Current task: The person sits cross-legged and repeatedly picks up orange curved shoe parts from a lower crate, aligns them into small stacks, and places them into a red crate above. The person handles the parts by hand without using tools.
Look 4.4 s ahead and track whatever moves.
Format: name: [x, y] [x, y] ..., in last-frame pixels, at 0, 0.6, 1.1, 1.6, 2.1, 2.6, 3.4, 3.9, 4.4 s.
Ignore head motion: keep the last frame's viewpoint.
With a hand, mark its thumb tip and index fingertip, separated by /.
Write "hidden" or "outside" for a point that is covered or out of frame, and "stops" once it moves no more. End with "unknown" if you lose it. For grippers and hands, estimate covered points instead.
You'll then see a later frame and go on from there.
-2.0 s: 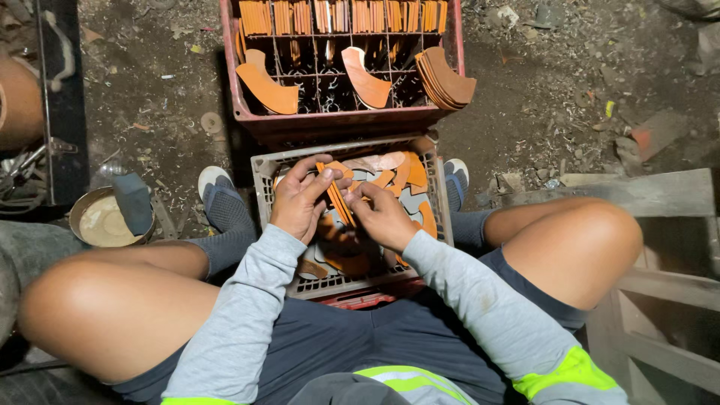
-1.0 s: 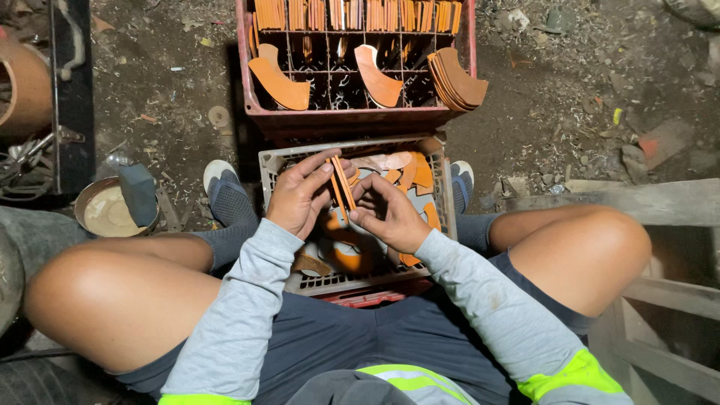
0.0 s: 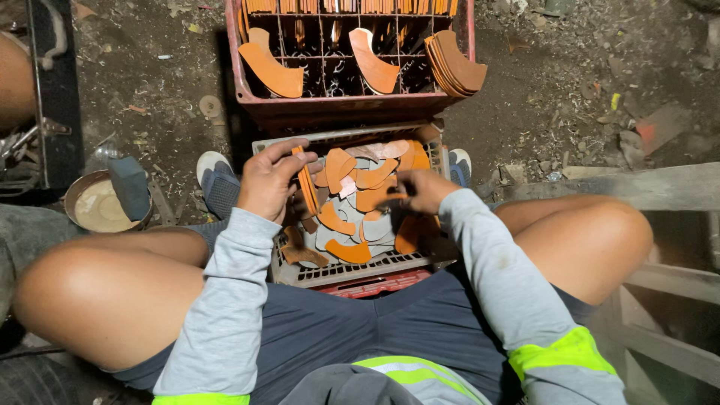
stack of orange curved shoe parts: [306, 182] [334, 191] [337, 186] [341, 188] [342, 182] [317, 185] [319, 196] [298, 176] [293, 175]
left hand: [301, 157]/[305, 144] [320, 163]/[325, 152] [322, 160]/[330, 149] [328, 170]/[330, 159] [327, 161]/[335, 145] [307, 156]/[317, 145] [319, 169]/[327, 159] [289, 145]/[298, 136] [279, 144]/[287, 134]
right hand: [404, 201]/[393, 181] [358, 215]/[371, 199] [347, 218]/[362, 200] [366, 218]/[373, 206] [360, 205]/[360, 183] [386, 190]/[401, 160] [397, 179]/[387, 162] [408, 175]/[399, 153] [399, 180]/[399, 161]

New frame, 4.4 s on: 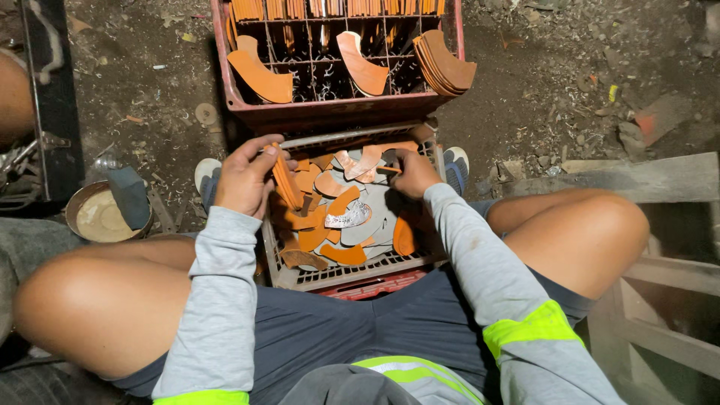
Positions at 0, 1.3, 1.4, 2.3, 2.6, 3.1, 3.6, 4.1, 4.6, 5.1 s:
stack of orange curved shoe parts: [286, 180] [292, 204] [290, 201] [297, 204] [297, 203] [295, 206] [297, 206] [289, 205] [289, 210] [254, 194]
orange curved shoe part with dark stained face: [388, 170] [329, 186] [339, 164] [318, 176] [316, 178] [319, 176] [315, 175] [331, 160] [441, 60] [442, 59]
left hand: [271, 150]/[279, 140] [308, 167]/[299, 162] [311, 172]/[306, 165] [312, 163]/[315, 149] [309, 160]/[314, 149] [306, 156]/[313, 142] [301, 154]/[311, 145] [290, 150]/[306, 148] [299, 161]/[309, 162] [242, 136]/[255, 134]
right hand: [394, 181]/[394, 162] [342, 202]/[343, 189] [349, 179]/[350, 166] [325, 212]/[325, 174] [324, 213]/[323, 177] [327, 207]/[326, 173] [323, 217]/[321, 172] [357, 175]/[336, 153] [450, 93]/[452, 60] [449, 90]/[456, 48]

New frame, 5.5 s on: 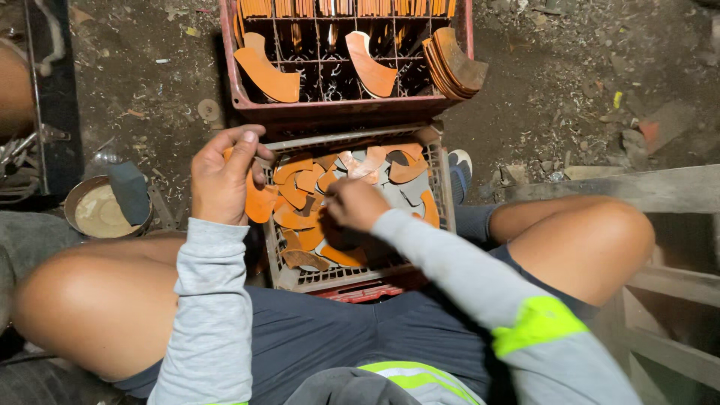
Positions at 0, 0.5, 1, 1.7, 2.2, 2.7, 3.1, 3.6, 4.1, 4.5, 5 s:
stack of orange curved shoe parts: [255, 197] [259, 200] [267, 204] [317, 209] [314, 207] [310, 197] [323, 190] [329, 193] [335, 190] [335, 191] [284, 173]
orange curved shoe part: hidden hidden hidden [337, 172] [335, 175] [343, 164] [330, 189] hidden hidden hidden hidden
left hand: [253, 136]/[261, 131] [262, 143]/[271, 138] [274, 149]/[281, 145] [320, 159]/[322, 158] [325, 165]/[322, 157] [298, 161]/[306, 156] [315, 162]/[317, 149] [325, 164]/[322, 158] [324, 163]/[326, 155] [322, 164]/[326, 158] [256, 139]/[267, 134]
right hand: [329, 202]/[330, 196] [311, 218]/[313, 198] [312, 216]/[316, 194] [354, 206]/[361, 198] [346, 213]/[356, 204] [353, 204]/[360, 193] [345, 218]/[349, 206] [355, 202]/[354, 190] [348, 202]/[353, 181] [342, 205]/[346, 182] [417, 171]/[421, 162]

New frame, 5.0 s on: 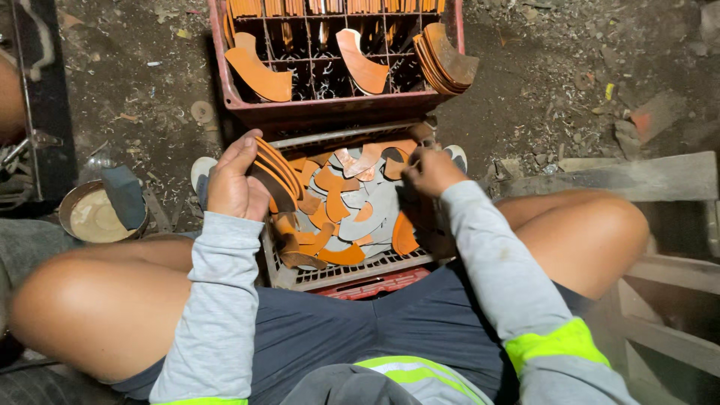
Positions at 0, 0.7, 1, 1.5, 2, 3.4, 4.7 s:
stack of orange curved shoe parts: [276, 174] [295, 203] [297, 204] [314, 202] [316, 203] [319, 206] [227, 169]
orange curved shoe part with brown back: hidden hidden [373, 169] [354, 176] [324, 186] [334, 183] hidden
left hand: [247, 141]/[258, 136] [291, 152]/[301, 162] [294, 162]/[298, 162] [301, 161]/[313, 157] [306, 160]/[323, 158] [308, 162]/[310, 162] [175, 134]/[199, 130]
right hand: [409, 169]/[413, 160] [372, 182]/[385, 154] [371, 178]/[382, 173] [326, 214]/[333, 200] [333, 209]/[332, 192] [346, 193]/[349, 194] [425, 148]/[435, 141]

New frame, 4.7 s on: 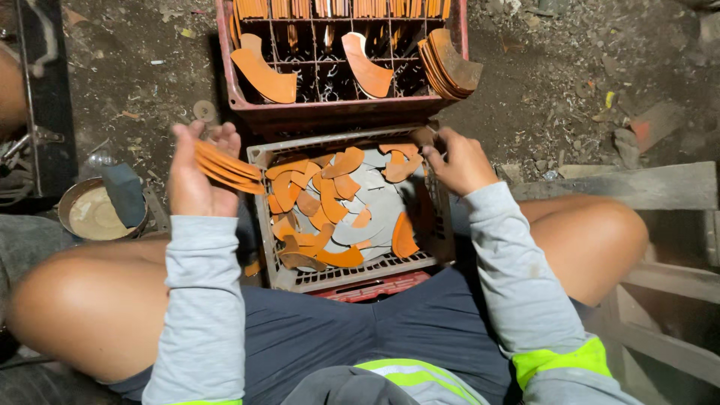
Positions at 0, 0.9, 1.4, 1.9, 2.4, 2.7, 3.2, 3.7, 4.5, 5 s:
stack of orange curved shoe parts: [228, 168] [288, 199] [304, 207] [271, 190] [263, 193] [270, 197] [271, 200] [289, 193] [314, 202] [320, 205]
orange curved shoe part: [401, 168] [393, 160] [355, 178] hidden hidden hidden hidden hidden hidden hidden
left hand: [177, 132]/[201, 128] [284, 151]/[289, 154] [310, 163]/[315, 166] [267, 142]/[272, 142] [260, 144]/[268, 144] [270, 150]/[276, 150] [275, 151]/[280, 149] [298, 165]/[298, 163] [307, 158]/[316, 154] [312, 165]/[324, 164]
right hand: [427, 149]/[437, 143] [397, 174]/[408, 162] [371, 182]/[365, 176] [361, 160]/[371, 157] [349, 202]/[346, 182] [331, 213]/[329, 176] [366, 222]/[353, 192] [397, 180]/[402, 171] [344, 187]/[350, 180] [331, 221]/[331, 202]

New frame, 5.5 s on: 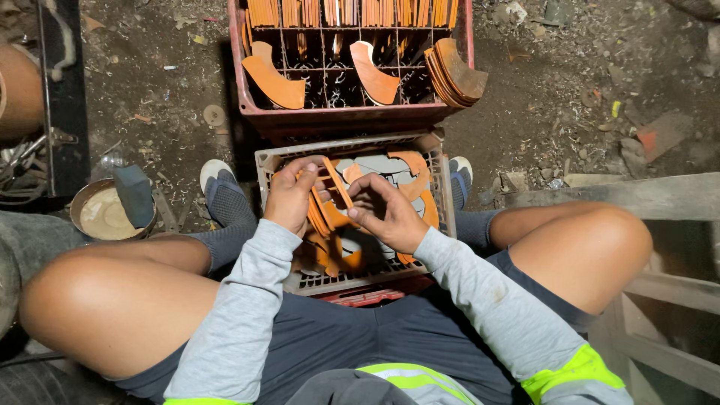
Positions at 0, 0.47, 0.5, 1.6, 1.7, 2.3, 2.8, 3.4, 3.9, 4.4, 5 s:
orange curved shoe part with dark stained face: [460, 72] [460, 72] [460, 72] [455, 73] [450, 69] [373, 140] [340, 183] [338, 188] [376, 193] [371, 193] [383, 184]
orange curved shoe part: [338, 183] [339, 184] [338, 186] [339, 193] [339, 193] [336, 190] [334, 187] [334, 193] [334, 189] [337, 190] [338, 199]
left hand: [314, 163]/[325, 160] [319, 164]/[326, 157] [320, 165]/[327, 155] [329, 174]/[330, 157] [331, 176]/[332, 158] [324, 170]/[326, 155] [329, 171]/[328, 156] [331, 175]/[330, 159] [322, 170]/[326, 151] [328, 174]/[331, 159] [326, 175]/[331, 159]
right hand: [350, 211]/[352, 193] [355, 203]/[352, 186] [350, 208]/[350, 187] [455, 91]/[473, 68] [450, 95]/[465, 71] [385, 169]/[391, 155] [346, 210]/[351, 194] [349, 207]/[351, 194] [347, 209]/[349, 180] [344, 208]/[348, 181] [360, 190]/[360, 172]

